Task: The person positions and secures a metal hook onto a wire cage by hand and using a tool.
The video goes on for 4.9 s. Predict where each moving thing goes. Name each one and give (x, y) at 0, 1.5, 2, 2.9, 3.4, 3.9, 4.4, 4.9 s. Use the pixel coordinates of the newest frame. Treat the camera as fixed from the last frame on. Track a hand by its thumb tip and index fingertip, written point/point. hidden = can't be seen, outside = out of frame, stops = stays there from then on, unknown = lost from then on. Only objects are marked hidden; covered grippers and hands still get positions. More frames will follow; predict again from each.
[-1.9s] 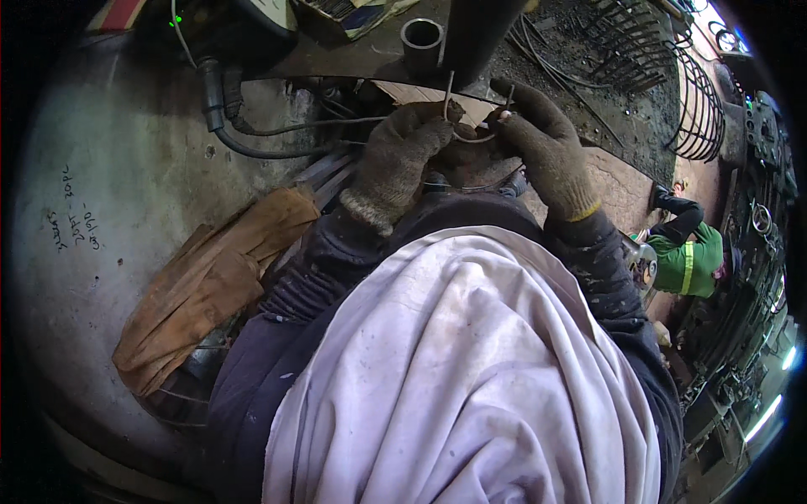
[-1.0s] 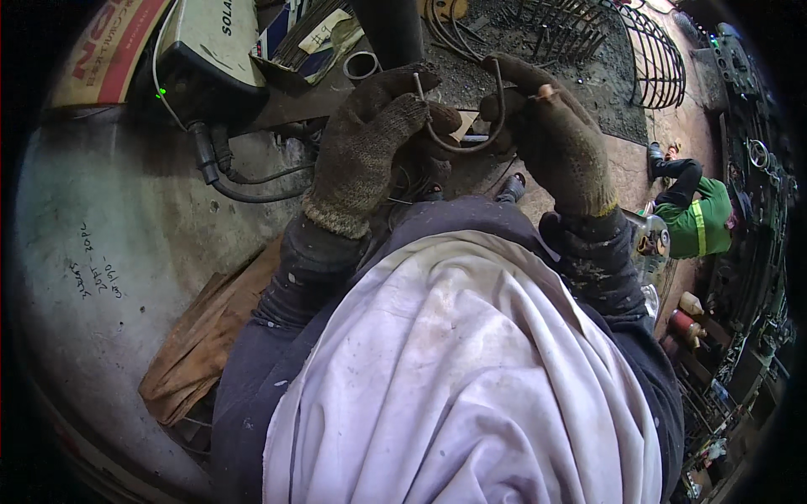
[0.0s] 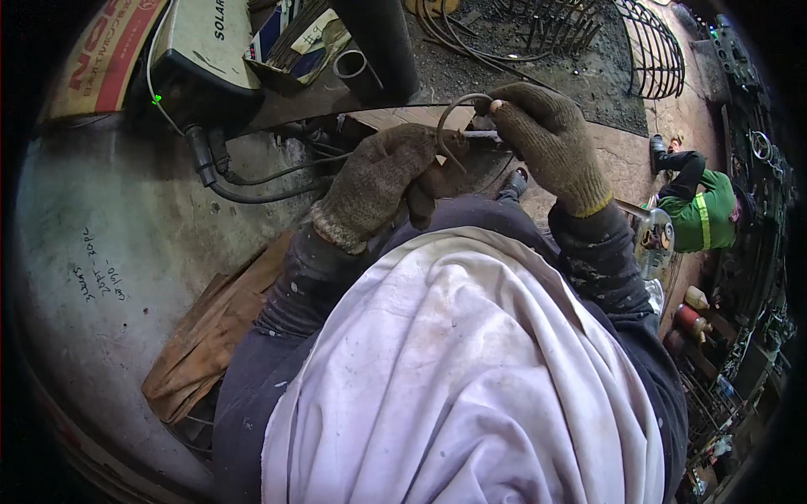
U-shaped metal hook: (450, 108) (480, 73) (487, 73) (435, 102) (410, 147) (408, 111) hidden hidden
left hand: (427, 143)/(451, 142) (442, 128)/(457, 101) (446, 132)/(463, 102) (441, 135)/(449, 130) (444, 192)/(445, 154) (420, 131)/(423, 113) (414, 126)/(419, 102) (416, 122)/(423, 98)
right hand: (495, 108)/(487, 103) (522, 125)/(495, 111) (527, 133)/(502, 114) (498, 103)/(479, 93) (443, 126)/(445, 137) (424, 90)/(429, 95) (430, 79)/(432, 79) (429, 75)/(431, 72)

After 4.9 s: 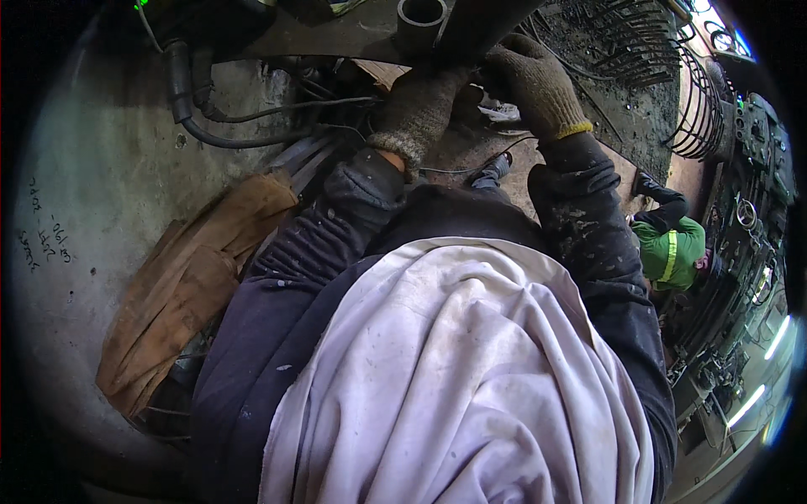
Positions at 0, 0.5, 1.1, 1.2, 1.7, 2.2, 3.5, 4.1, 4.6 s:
left hand: (449, 93)/(465, 69) (451, 78)/(456, 73) (452, 89)/(465, 70) (452, 91)/(464, 72) (437, 84)/(390, 41) (472, 81)/(434, 18) (467, 73)/(430, 19) (461, 91)/(433, 50) (471, 76)/(439, 40)
right hand: (488, 50)/(485, 46) (485, 55)/(481, 49) (489, 49)/(486, 42) (490, 49)/(486, 42) (485, 51)/(482, 42) (490, 49)/(488, 41) (566, 42)/outside (573, 11)/outside (500, 50)/(488, 44)

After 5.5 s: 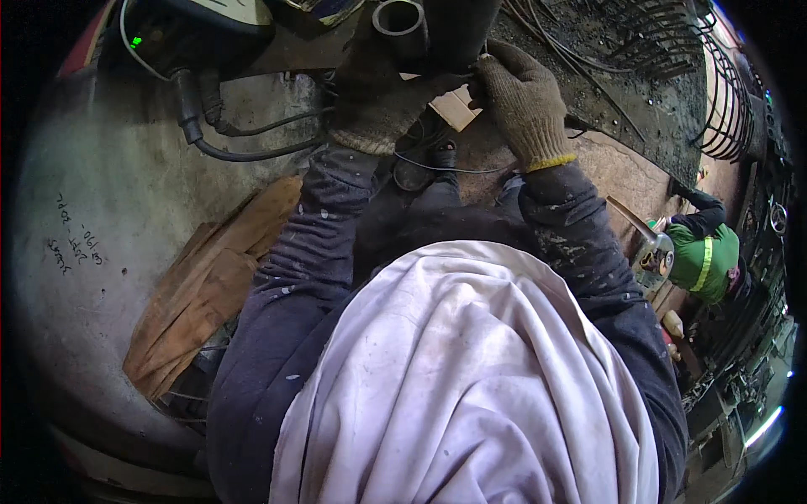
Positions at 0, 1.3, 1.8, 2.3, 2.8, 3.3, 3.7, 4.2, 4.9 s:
U-shaped metal hook: (480, 63) hidden hidden hidden hidden hidden hidden (476, 86) (513, 134)
left hand: (461, 83)/(410, 20) (464, 79)/(420, 31) (463, 82)/(411, 30) (477, 83)/(404, 18) (467, 81)/(407, 18) (451, 73)/(408, 38) (440, 82)/(447, 79) (444, 94)/(453, 86) (443, 81)/(485, 67)
right hand: (485, 59)/(481, 50) (542, 37)/(520, 9) (471, 46)/(485, 9) (464, 53)/(476, 3) (474, 45)/outside (488, 33)/(484, 25) (490, 41)/(486, 29) (486, 86)/(479, 73) (561, 119)/(536, 105)

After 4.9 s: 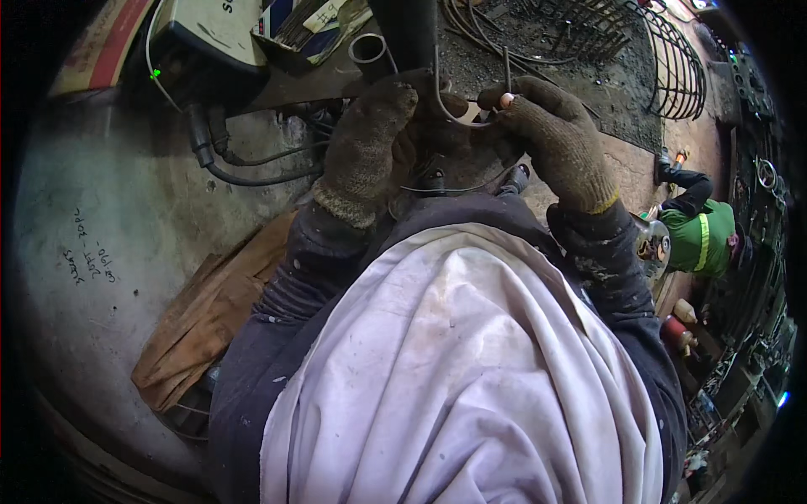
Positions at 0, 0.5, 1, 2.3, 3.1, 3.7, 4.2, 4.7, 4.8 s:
U-shaped metal hook: (469, 125) (507, 130) (594, 64) (639, 85) (462, 122) (415, 118) hidden hidden hidden
left hand: (403, 89)/(437, 75) (481, 102)/(483, 67) (562, 95)/(568, 100) (574, 104)/(590, 94) (446, 123)/(448, 124) (381, 101)/(381, 87) (361, 66)/(367, 58) (364, 75)/(372, 67) (363, 76)/(370, 67)
right hand: (503, 101)/(486, 99) (555, 107)/(526, 114) (603, 129)/(587, 105) (639, 157)/(618, 126) (474, 142)/(469, 139) (410, 137)/(405, 123) (392, 132)/(381, 108) (399, 119)/(387, 110) (400, 120)/(389, 110)

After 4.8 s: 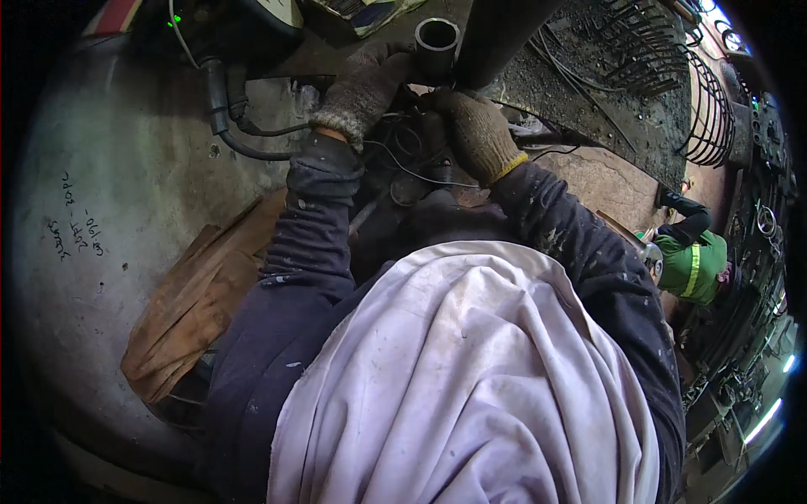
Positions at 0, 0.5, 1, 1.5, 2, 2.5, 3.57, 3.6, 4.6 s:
U-shaped metal hook: hidden (399, 132) (652, 137) (714, 175) (741, 172) (752, 166) (768, 171) (768, 169) hidden
left hand: (409, 60)/(415, 50) (387, 79)/(400, 72) (598, 151)/(603, 152) (700, 192)/(694, 167) (734, 194)/(727, 174) (744, 193)/(737, 176) (768, 193)/(762, 178) (768, 191)/(761, 176) (773, 169)/(766, 152)
right hand: (439, 113)/(428, 100) (436, 136)/(435, 124) (639, 189)/(625, 179) (708, 216)/(694, 199) (733, 209)/(721, 188) (750, 202)/(738, 183) (763, 195)/(757, 181) (763, 193)/(757, 180) (771, 157)/(763, 149)

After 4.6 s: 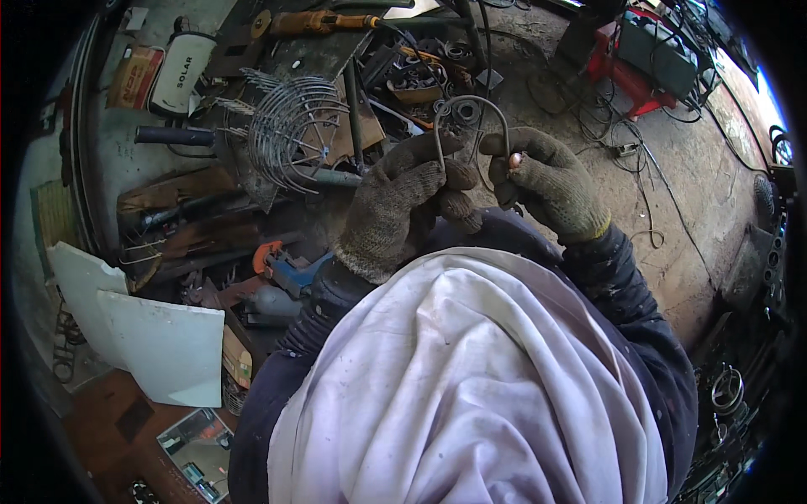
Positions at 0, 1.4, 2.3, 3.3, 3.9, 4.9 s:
U-shaped metal hook: (470, 97) (400, 90) (373, 103) (372, 64) (377, 56) (322, 139)
left hand: (436, 170)/(456, 143) (372, 156)/(398, 129) (358, 164)/(378, 140) (356, 138)/(376, 107) (353, 143)/(374, 104) (337, 176)/(342, 168)
right hand: (514, 159)/(486, 147) (447, 124)/(423, 126) (425, 132)/(404, 134) (434, 108)/(407, 94) (438, 94)/(410, 83) (352, 141)/(354, 142)

